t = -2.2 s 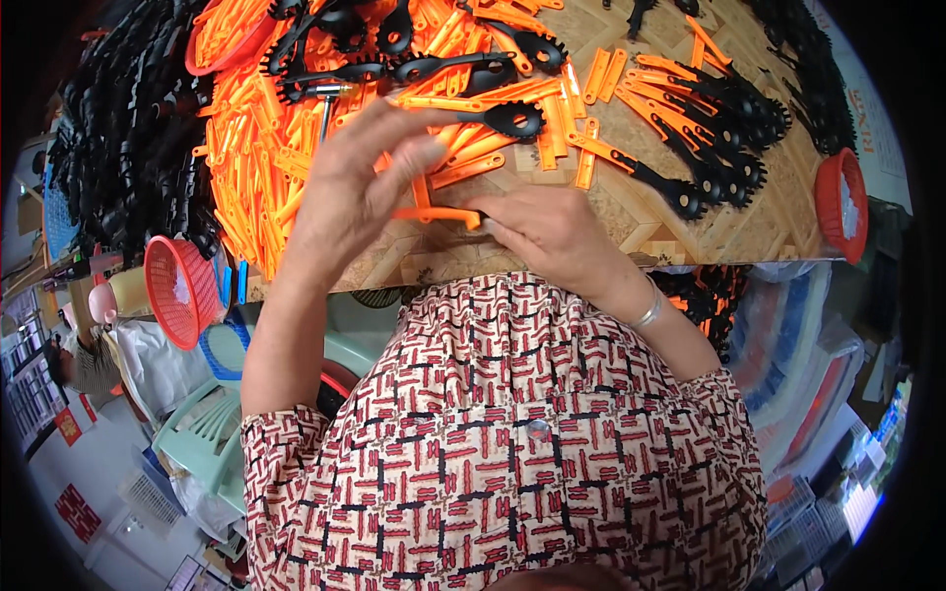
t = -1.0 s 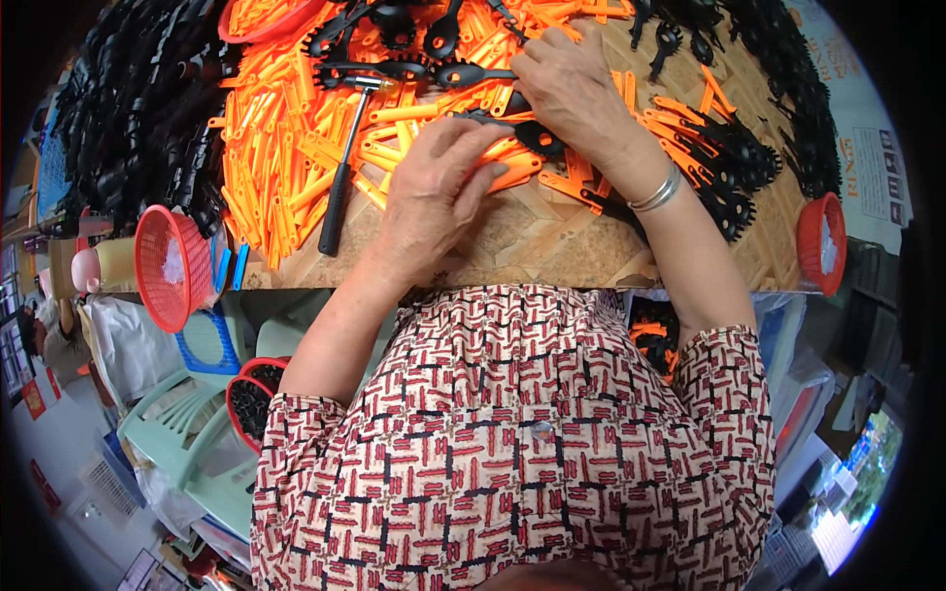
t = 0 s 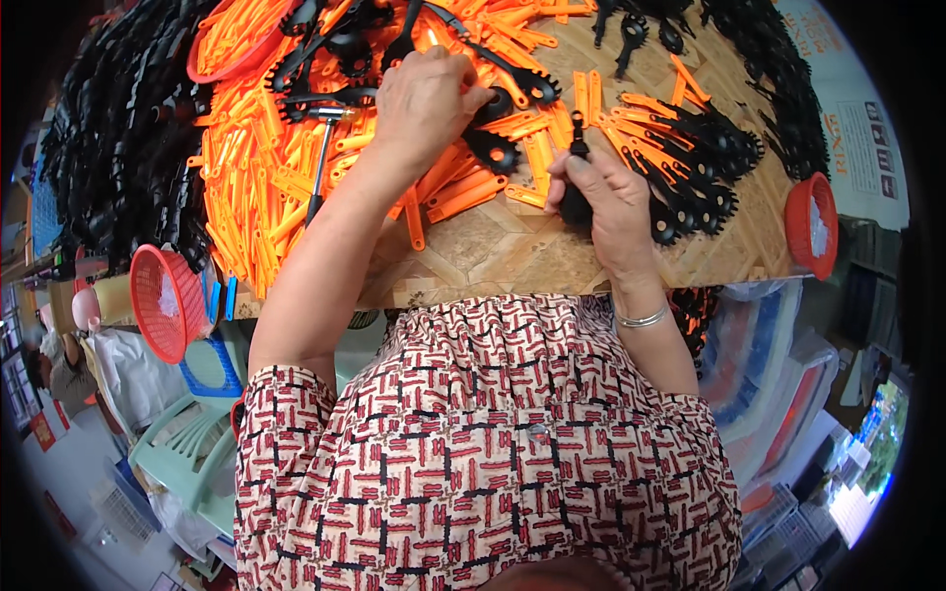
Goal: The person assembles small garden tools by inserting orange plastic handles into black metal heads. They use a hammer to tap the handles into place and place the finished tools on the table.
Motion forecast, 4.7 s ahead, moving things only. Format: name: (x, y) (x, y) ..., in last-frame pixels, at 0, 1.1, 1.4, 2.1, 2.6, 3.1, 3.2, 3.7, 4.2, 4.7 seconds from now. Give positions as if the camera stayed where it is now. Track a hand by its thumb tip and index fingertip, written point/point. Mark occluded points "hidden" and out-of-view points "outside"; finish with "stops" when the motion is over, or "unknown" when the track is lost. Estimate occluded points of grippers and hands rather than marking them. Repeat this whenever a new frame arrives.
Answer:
black pasta server head: (576, 174) (541, 228) (511, 246) (570, 241) (578, 291) (574, 304) (575, 302) (574, 310) stops
orange plastic handle half: hidden (509, 208) (497, 237) (528, 212) (548, 241) (548, 253) (549, 251) (553, 258) stops
orange plastic handle cover: hidden hidden hidden hidden hidden (442, 139) (455, 134) (558, 256) stops
left hand: (491, 93)/(463, 78) (485, 212)/(512, 190) (477, 247)/(487, 227) (359, 175)/(347, 156) (468, 172)/(469, 158) (456, 145)/(452, 128) (457, 145)/(452, 130) (555, 242)/(557, 222) (553, 247)/(556, 229) (320, 175)/(297, 176)
right hand: (571, 157)/(547, 169) (517, 218)/(508, 234) (517, 250)/(507, 229) (577, 249)/(580, 226) (569, 296)/(581, 286) (560, 304)/(567, 324) (560, 302)/(569, 326) (560, 300)/(558, 323) (565, 286)/(554, 315) (568, 283)/(560, 312)

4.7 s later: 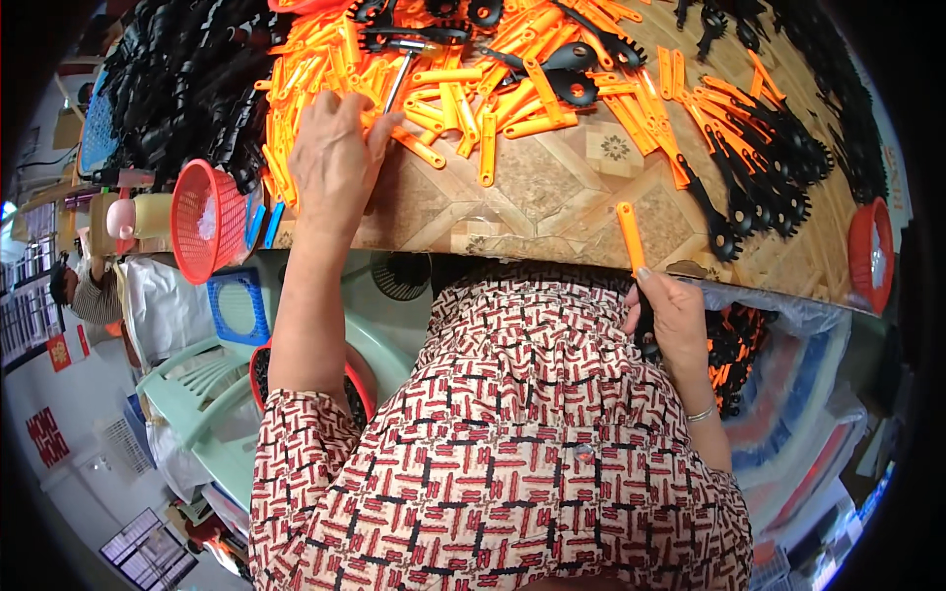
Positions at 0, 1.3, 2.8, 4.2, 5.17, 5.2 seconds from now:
small hammer with black grip and yellow tip: (387, 111) (540, 169) (586, 108) (665, 225) (631, 212) (636, 217)
black pasta server with orange handle: (695, 186) (695, 186) (692, 212) (654, 267) stops
black pasta server head: (646, 300) (660, 315) (678, 289) hidden hidden hidden
left hand: (390, 111)/(365, 110) (507, 201)/(522, 160) (586, 122)/(593, 106) (654, 231)/(655, 216) (587, 240)/(648, 213) (594, 241)/(658, 211)
right hand: (641, 271)/(627, 302) (654, 287)/(640, 309) (683, 216)/(698, 217) (656, 269)/(639, 284) stops

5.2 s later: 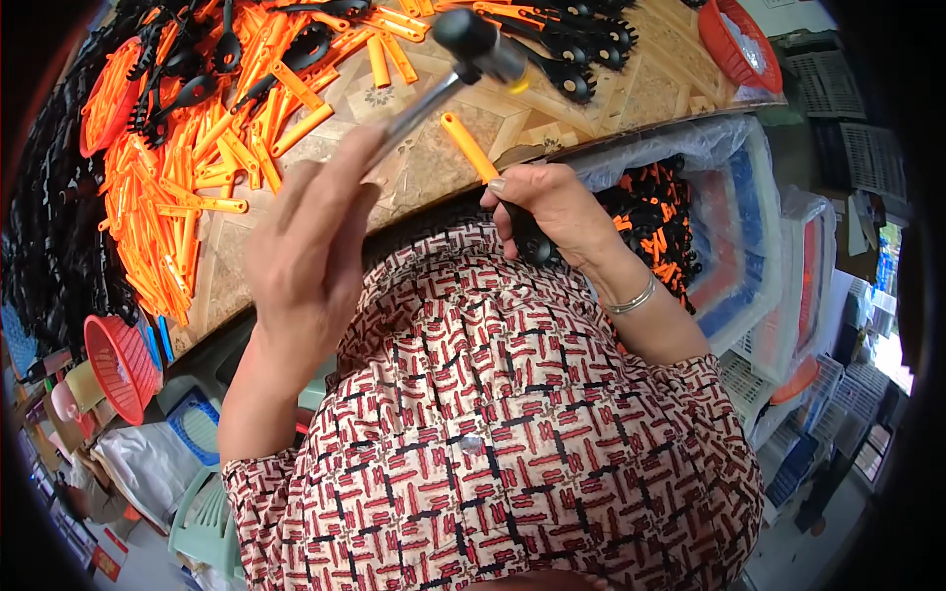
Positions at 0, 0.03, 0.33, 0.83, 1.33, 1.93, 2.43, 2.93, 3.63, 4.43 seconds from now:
small hammer with black grip and yellow tip: (384, 145) (379, 146) (368, 143) (318, 92) (400, 44) (493, 122) (494, 128) (492, 98) (508, 95) (459, 142)
black pasta server with orange handle: (497, 186) (498, 186) (532, 183) hidden hidden hidden hidden hidden hidden hidden
orange plastic handle cover: (470, 148) (471, 148) (499, 149) hidden hidden hidden hidden hidden hidden hidden
black pasta server with orange handle: (538, 61) (538, 61) (538, 61) (525, 45) (550, 98) (535, 169) (526, 175) (533, 163) (532, 161) (532, 173)
orange plastic handle cover: (399, 58) (399, 58) (399, 58) (399, 58) (422, 56) (506, 150) (502, 156) (507, 144) stops
left hand: (372, 200)/(395, 134) (370, 196)/(387, 124) (347, 194)/(354, 138) (343, 100)/(332, 89) (407, 58)/(402, 43) (487, 152)/(487, 135) (486, 143)/(489, 123) (498, 126)/(485, 119) (504, 117)/(497, 108) (428, 178)/(448, 130)
right hand: (492, 183)/(487, 209) (493, 182)/(487, 208) (530, 178)/(527, 207) (554, 62)/(574, 63) (555, 125)/(569, 121) (528, 181)/(526, 200) (523, 183)/(513, 198) (534, 174)/(526, 195) (535, 174)/(527, 195) (528, 172)/(521, 205)

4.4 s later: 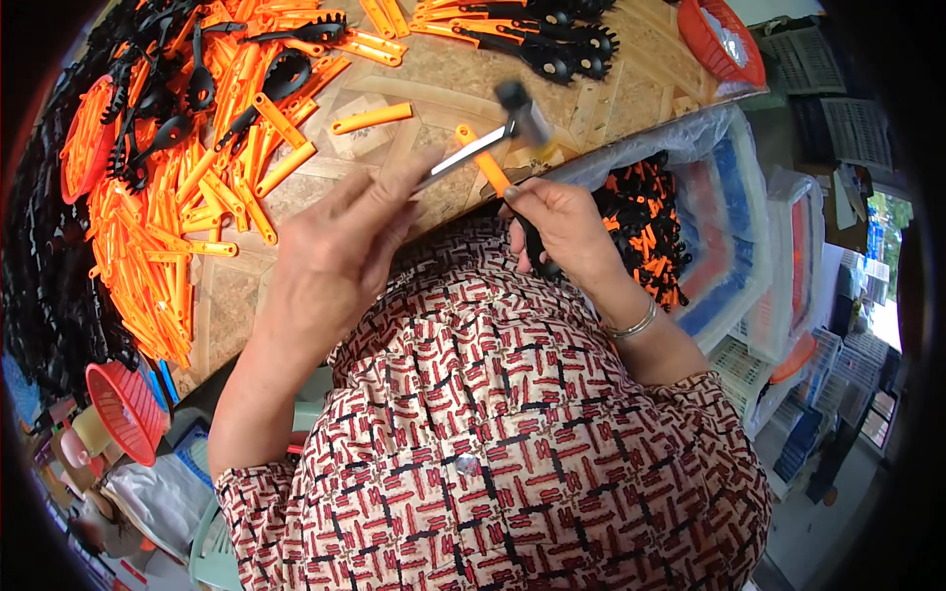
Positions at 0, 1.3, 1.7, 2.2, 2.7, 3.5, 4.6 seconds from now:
small hammer with black grip and yellow tip: (436, 173) (316, 112) (354, 104) (458, 129) (481, 139) (367, 153) (289, 93)
black pasta server with orange handle: (503, 46) (487, 51) (525, 193) (517, 202) (512, 202) (511, 201) hidden
orange plastic handle cover: (371, 118) (371, 118) (383, 115) (478, 166) (485, 178) (476, 158) hidden
left hand: (409, 211)/(424, 162) (331, 126)/(322, 110) (361, 126)/(346, 115) (464, 162)/(459, 143) (478, 155)/(478, 135) (362, 197)/(378, 137) (315, 110)/(308, 95)
right hand: (508, 190)/(503, 222) (502, 61)/(514, 53) (532, 198)/(533, 211) (513, 204)/(499, 214) (502, 195)/(500, 224) (501, 193)/(499, 218) (535, 51)/(548, 43)

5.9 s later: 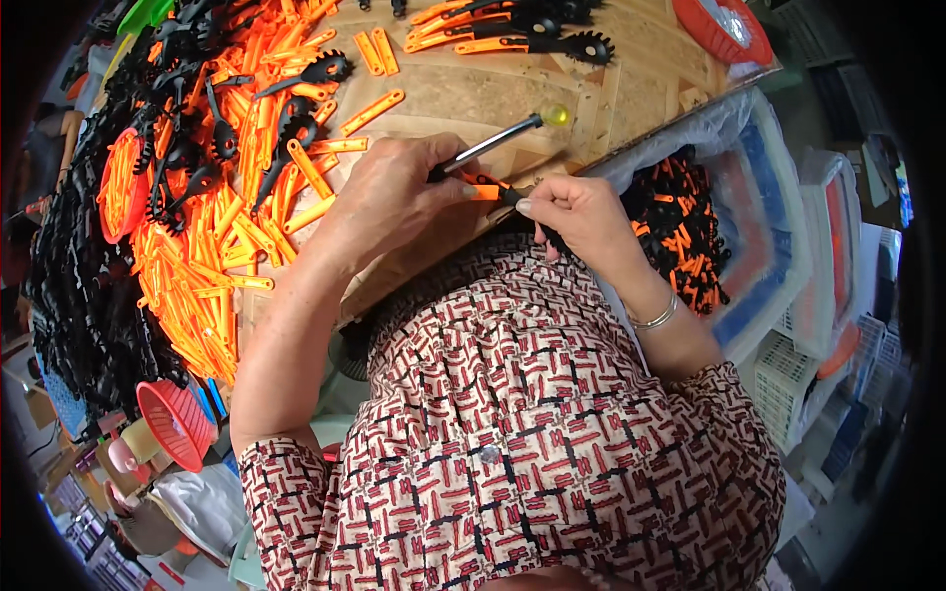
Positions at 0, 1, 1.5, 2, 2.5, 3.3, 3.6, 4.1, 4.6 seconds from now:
small hammer with black grip and yellow tip: (455, 161) (462, 125) (449, 224) (410, 197) (325, 195) (385, 99) (382, 151) (419, 183) (432, 178)
black pasta server with orange handle: (514, 198) (528, 204) (536, 224) (525, 216) (654, 201) hidden hidden hidden hidden
orange plastic handle cover: (476, 183) (496, 179) (470, 164) (488, 181) (618, 188) hidden hidden hidden hidden
black pasta server with orange handle: (541, 44) (541, 44) (541, 44) (541, 44) (541, 44) (526, 152) (506, 225) (498, 233) (498, 234)
orange plastic handle cover: (372, 112) (372, 112) (372, 112) (372, 112) (372, 112) (405, 151) (417, 166) (452, 197) (461, 200)
left hand: (466, 188)/(461, 169) (474, 147)/(464, 120) (415, 274)/(438, 220) (399, 251)/(423, 199) (340, 227)/(320, 184) (378, 117)/(366, 108) (421, 155)/(408, 151) (455, 186)/(444, 179) (463, 187)/(444, 189)
right hand: (522, 202)/(531, 222) (532, 206)/(536, 231) (526, 221)/(528, 242) (528, 213)/(526, 234) (668, 192)/(669, 188) (534, 174)/(544, 158) (506, 228)/(510, 237) (495, 233)/(501, 251) (495, 226)/(502, 250)

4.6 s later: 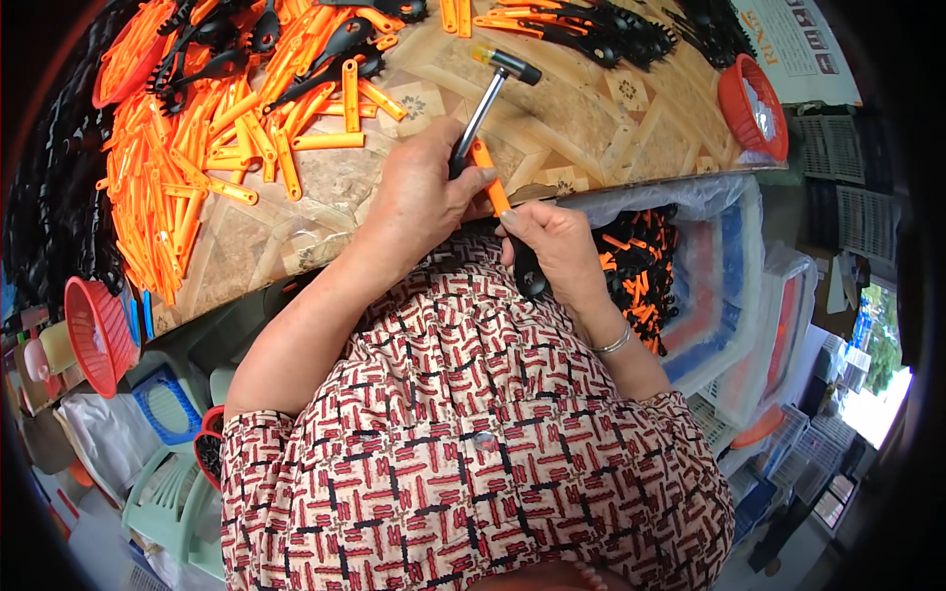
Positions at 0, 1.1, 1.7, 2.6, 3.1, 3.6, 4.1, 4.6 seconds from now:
small hammer with black grip and yellow tip: (463, 148) (444, 173) (338, 179) (275, 155) (336, 120) (284, 157) (323, 154) (405, 186)
black pasta server with orange handle: hidden hidden hidden (439, 128) (471, 94) (486, 187) (475, 237) (475, 229)
bunch of black and orange pasta servers: (584, 30) (584, 30) (584, 30) (445, 51) (458, 48) stops
orange plastic handle cover: hidden hidden hidden (329, 170) (329, 170) (329, 170) (345, 164) (438, 215)
left hand: (490, 167)/(469, 162) (403, 228)/(448, 168) (335, 198)/(334, 156) (290, 163)/(277, 139) (350, 132)/(327, 122) (298, 169)/(295, 160) (329, 159)/(329, 139) (416, 212)/(411, 204)
right hand: (502, 215)/(500, 240) (504, 208)/(501, 235) (655, 72)/(675, 44) (431, 108)/(434, 61) (481, 102)/(471, 78) (489, 200)/(485, 165) (477, 241)/(473, 221) (470, 235)/(468, 246)

